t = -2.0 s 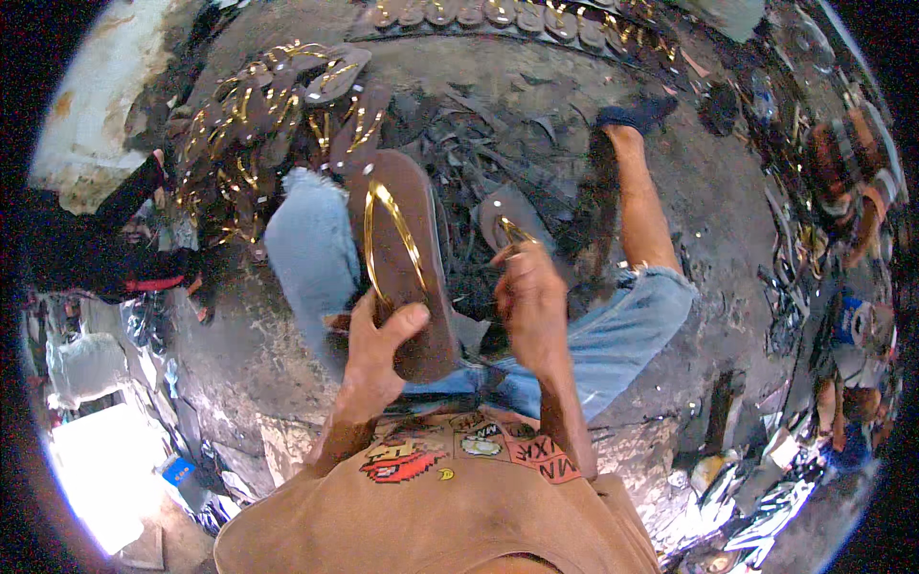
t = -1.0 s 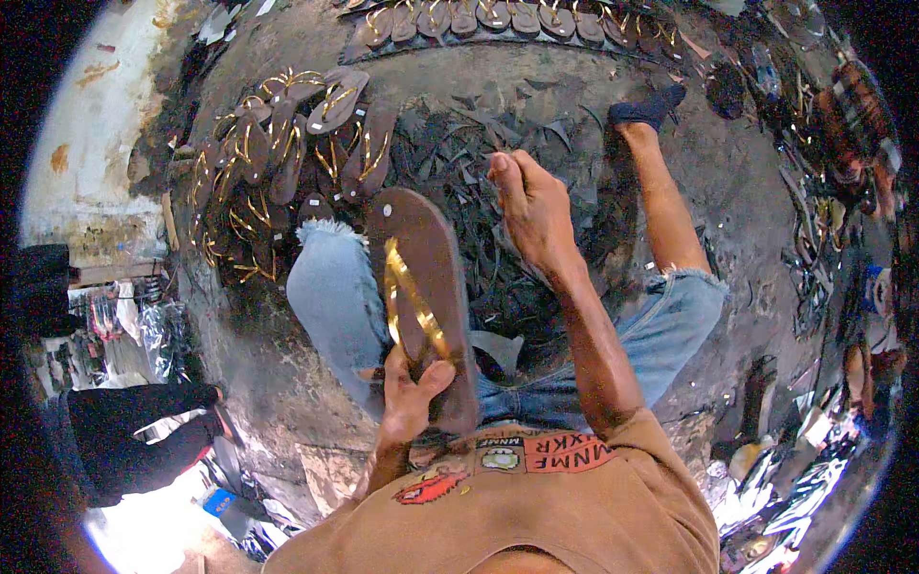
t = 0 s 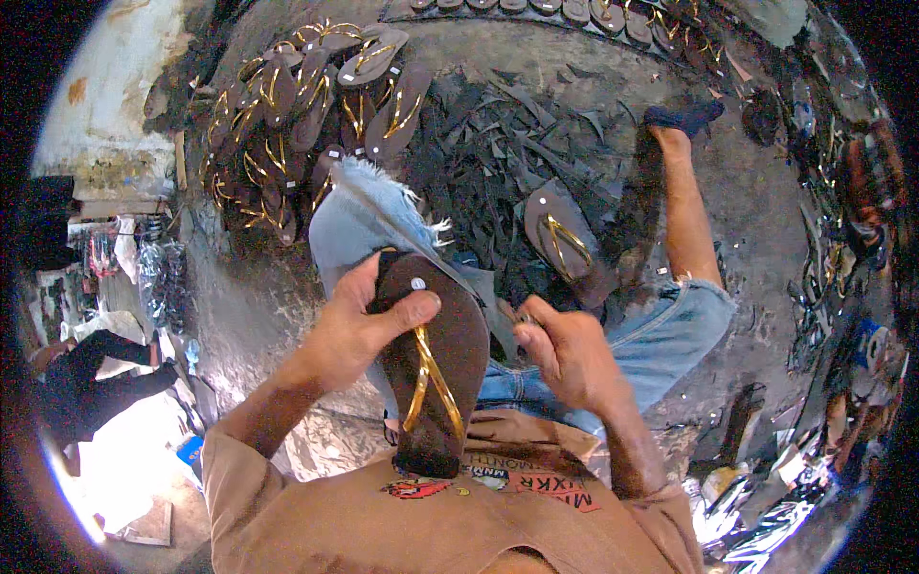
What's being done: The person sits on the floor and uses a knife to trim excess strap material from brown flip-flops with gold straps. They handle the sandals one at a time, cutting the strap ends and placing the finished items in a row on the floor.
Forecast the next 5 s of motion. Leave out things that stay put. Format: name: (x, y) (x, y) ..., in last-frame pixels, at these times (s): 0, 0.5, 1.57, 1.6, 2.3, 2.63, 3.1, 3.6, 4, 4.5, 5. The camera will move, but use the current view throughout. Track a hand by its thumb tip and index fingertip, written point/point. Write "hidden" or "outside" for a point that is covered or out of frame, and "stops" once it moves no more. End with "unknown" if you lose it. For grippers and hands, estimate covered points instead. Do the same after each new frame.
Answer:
long knife with wooden handle: (474, 287) (669, 155) (470, 261) (467, 262) (741, 270) (703, 328) (647, 341) (557, 298) (474, 271) (398, 91) (674, 172)
brown flip-flop with gold straps: (434, 359) (378, 73) (449, 268) (445, 267) hidden hidden hidden hidden hidden hidden hidden
brown flip-flop with gold straps: (564, 241) (564, 241) (564, 241) (564, 241) (550, 231) (564, 215) (513, 233) (469, 272) (457, 276) (426, 263) (514, 320)
left hand: (437, 295)/(430, 275) (375, 219)/(358, 181) (491, 344)/(487, 304) (487, 343)/(485, 304) (563, 257)/(530, 251) (577, 242)/(556, 240) (501, 204)/(508, 176) (487, 279)/(490, 242) (479, 327)/(478, 289) (439, 341)/(437, 300) (496, 356)/(483, 278)
right hand: (518, 328)/(528, 325) (649, 236)/(618, 237) (539, 317)/(551, 313) (533, 316)/(546, 312) (710, 294)/(688, 295) (671, 344)/(648, 343) (631, 380)/(620, 353) (589, 380)/(604, 371) (553, 345)/(564, 333) (481, 136)/(503, 137) (545, 243)/(553, 229)

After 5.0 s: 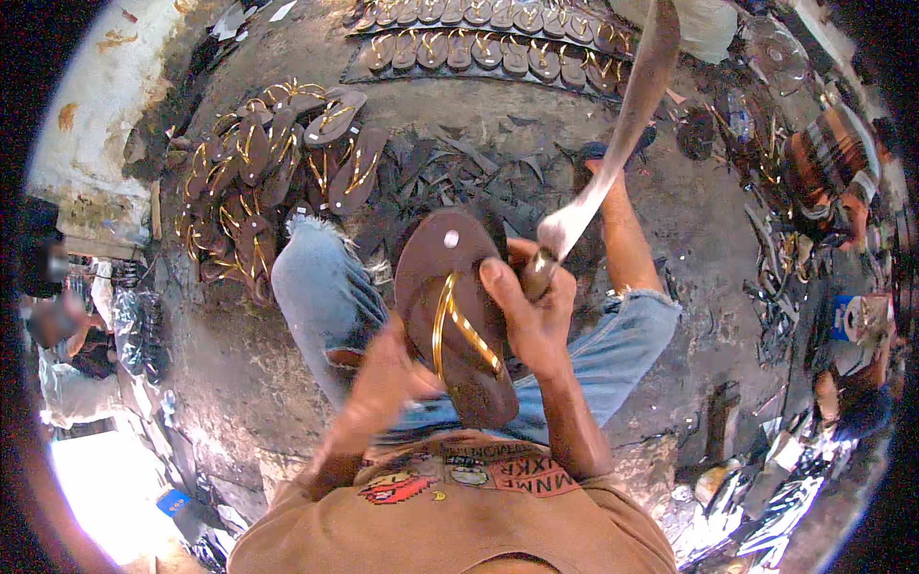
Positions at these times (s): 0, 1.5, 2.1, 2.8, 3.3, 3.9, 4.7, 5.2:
long knife with wooden handle: (592, 194) (625, 226) (498, 322) (457, 333) (514, 164) (462, 341) (618, 200) (687, 352)
brown flip-flop with gold straps: (457, 316) (362, 190) (415, 269) (394, 291) (422, 305) (400, 374) (398, 362) (216, 182)
left hand: (451, 362)/(437, 302) (375, 238)/(375, 196) (464, 320)/(457, 292) (413, 338)/(419, 324) (448, 377)/(420, 342) (370, 275)/(398, 275) (369, 318)/(393, 287) (313, 277)/(331, 280)
right hand: (486, 265)/(494, 256) (606, 283)/(584, 278) (532, 387)/(548, 377) (510, 399)/(516, 401) (479, 221)/(470, 235) (512, 411)/(513, 396) (598, 236)/(571, 255) (675, 357)/(659, 356)

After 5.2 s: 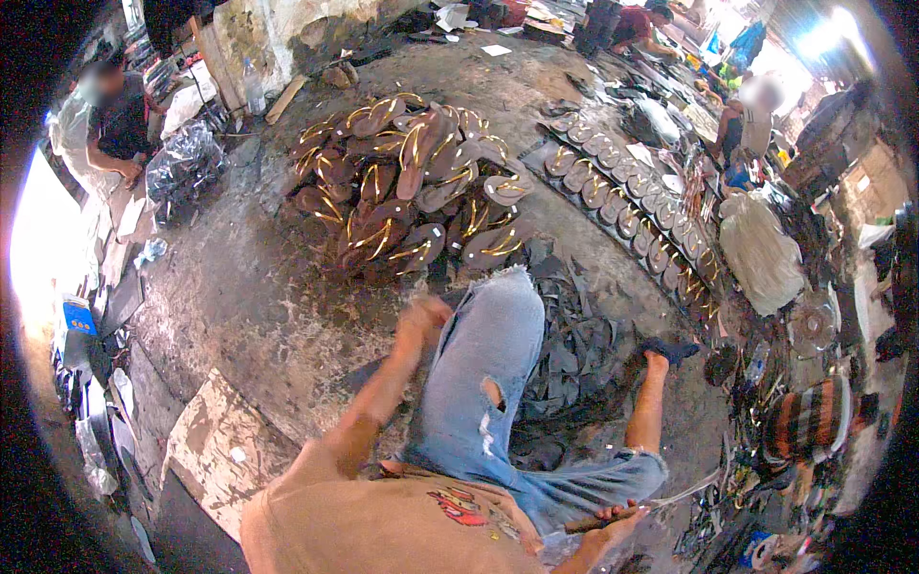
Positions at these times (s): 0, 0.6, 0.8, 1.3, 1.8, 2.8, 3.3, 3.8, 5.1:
long knife with wooden handle: (653, 505) (835, 439) (827, 377) (719, 319) (730, 318) (728, 519) (611, 523) (663, 525) (644, 523)
long rubber sheet of flip-flops: (642, 179) (642, 179) (642, 179) (642, 179) (642, 179) (666, 346) (619, 390) (635, 390) (646, 455)
brown flip-flop with gold straps: hidden hidden hidden hidden hidden hidden (620, 261) (636, 273) (574, 384)
left hand: (433, 297)/(440, 310) (492, 218)/(490, 215) (556, 190)/(553, 181) (617, 312)/(610, 263) (628, 324)/(623, 274) (561, 287)/(556, 281) (595, 266)/(588, 248) (620, 280)/(614, 270) (467, 495)/(462, 493)
right hand: (643, 505)/(631, 501) (826, 465)/(829, 461) (808, 377)/(817, 373) (707, 309)/(704, 315) (720, 311)/(729, 318) (709, 499)/(703, 509) (618, 515)/(610, 518) (664, 508)/(659, 514) (654, 514)/(648, 514)

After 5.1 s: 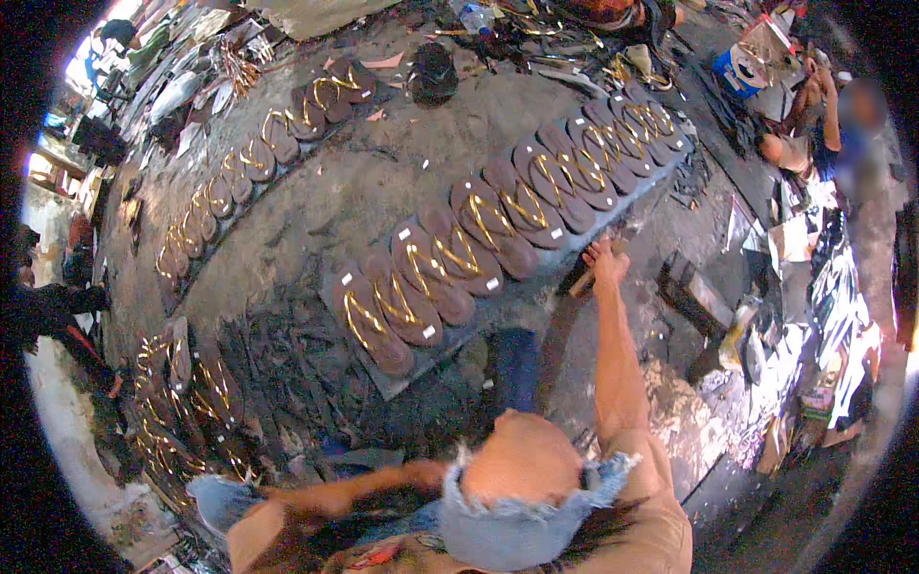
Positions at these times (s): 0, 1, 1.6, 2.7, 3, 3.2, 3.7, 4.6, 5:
long knife with wooden handle: (610, 251) (607, 237) (614, 226) (725, 358) (722, 347) (600, 299) (455, 379) (410, 361) (326, 269)
long rubber sheet of flip-flops: (510, 222) (514, 225) (533, 218) (565, 156) (522, 164) (522, 209) (510, 215) (501, 221) (526, 211)
brown flip-flop with gold straps: (370, 323) (371, 319) (408, 306) (390, 93) (355, 178) (376, 267) (384, 292) (398, 296) (405, 275)
left hand: (457, 492)/(463, 482) (393, 349)/(350, 353) (433, 326)/(398, 340) (461, 142)/(356, 126) (477, 249)/(417, 234) (440, 324)/(426, 308) (398, 364)/(420, 391) (395, 390)/(411, 415) (285, 488)/(306, 477)
right hand: (603, 234)/(600, 240) (600, 221)/(600, 238) (589, 218)/(615, 231) (701, 361)/(697, 362) (708, 337)/(697, 338) (583, 360)/(576, 349) (496, 447)/(499, 434) (406, 372)/(390, 350) (320, 285)/(332, 281)

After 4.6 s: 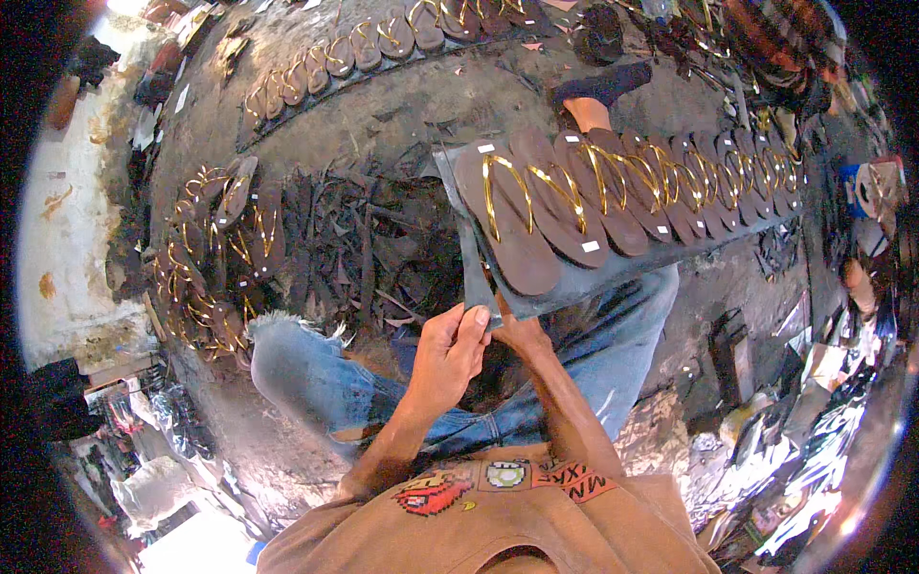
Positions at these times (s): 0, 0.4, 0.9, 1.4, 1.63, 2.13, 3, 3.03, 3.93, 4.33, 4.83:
long knife with wooden handle: (491, 284) (447, 161) (707, 345) (558, 337) (528, 334) (530, 330) hidden hidden hidden (451, 206) (480, 389)
long rubber sheet of flip-flops: (632, 198) (656, 201) (657, 201) (634, 213) (622, 212) (617, 210) (627, 211) (627, 211) (654, 197) stops
brown flip-flop with gold straps: (505, 218) (521, 201) (496, 223) (458, 247) (459, 250) (464, 252) (457, 247) (457, 247) (416, 288) (438, 387) (422, 447)
left hand: (484, 308)/(485, 338) (322, 365)/(348, 360) (509, 247)/(516, 258) (478, 265)/(488, 286) (476, 261)/(486, 283) (486, 275)/(490, 286) (471, 272)/(477, 288) (471, 273)/(477, 289) (449, 369)/(445, 346) (365, 348)/(369, 309) (367, 399)/(370, 361)
right hand: (482, 293)/(477, 265) (436, 174)/(445, 175) (666, 393)/(661, 381) (560, 418)/(565, 405) (548, 421)/(555, 417) (516, 337)/(523, 339) (472, 276)/(473, 254) (472, 274)/(473, 252) (432, 237)/(433, 242) (436, 327)/(441, 302) (546, 448)/(545, 436)

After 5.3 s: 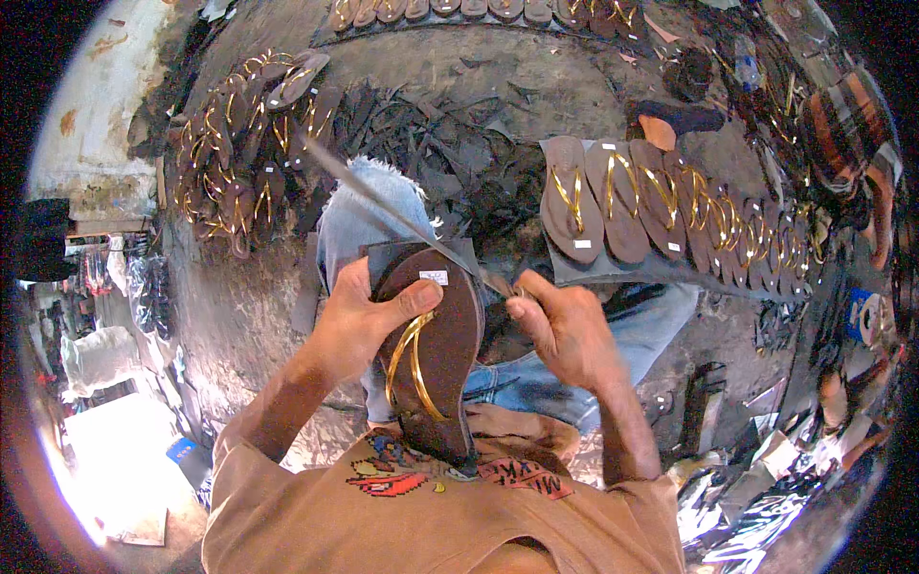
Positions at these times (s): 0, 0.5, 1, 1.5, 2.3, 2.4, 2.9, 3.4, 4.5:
long knife with wooden handle: (438, 247) (626, 187) (553, 322) (516, 224) (518, 246) (525, 194) (452, 273) (480, 72) (437, 268)
brown flip-flop with gold straps: (428, 352) (348, 10) (469, 197) (463, 256) (424, 262) (417, 271) (419, 272) (413, 274) (407, 356)
left hand: (440, 290)/(441, 274) (289, 159)/(289, 127) (501, 227)/(499, 200) (515, 323)/(508, 283) (447, 320)/(437, 286) (440, 333)/(433, 296) (437, 340)/(429, 302) (436, 362)/(414, 308) (422, 289)/(430, 272)
right hand: (506, 303)/(526, 303) (602, 219)/(587, 225) (555, 405)/(557, 390) (566, 332)/(574, 323) (511, 273)/(511, 261) (533, 237)/(522, 237) (501, 343)/(507, 336) (477, 119)/(462, 147) (512, 331)/(527, 318)

